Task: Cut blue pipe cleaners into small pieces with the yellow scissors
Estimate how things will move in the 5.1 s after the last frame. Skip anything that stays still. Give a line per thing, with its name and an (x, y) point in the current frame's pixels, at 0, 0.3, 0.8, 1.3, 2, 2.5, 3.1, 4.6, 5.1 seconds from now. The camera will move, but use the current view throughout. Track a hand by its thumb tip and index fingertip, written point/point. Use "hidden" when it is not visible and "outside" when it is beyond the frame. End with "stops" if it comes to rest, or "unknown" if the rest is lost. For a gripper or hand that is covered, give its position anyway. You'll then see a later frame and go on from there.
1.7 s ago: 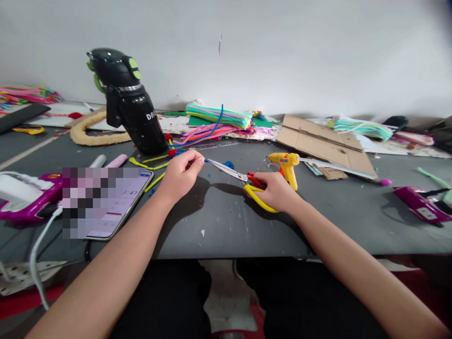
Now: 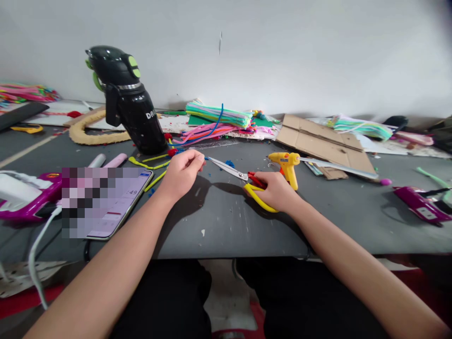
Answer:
left hand: (205, 157)/(202, 168) (205, 158)/(202, 169) (205, 158)/(202, 169) (205, 159)/(202, 169) (202, 157)/(201, 167) (202, 155)/(199, 170) (202, 154)/(197, 168) (205, 158)/(194, 172) (205, 159)/(195, 173)

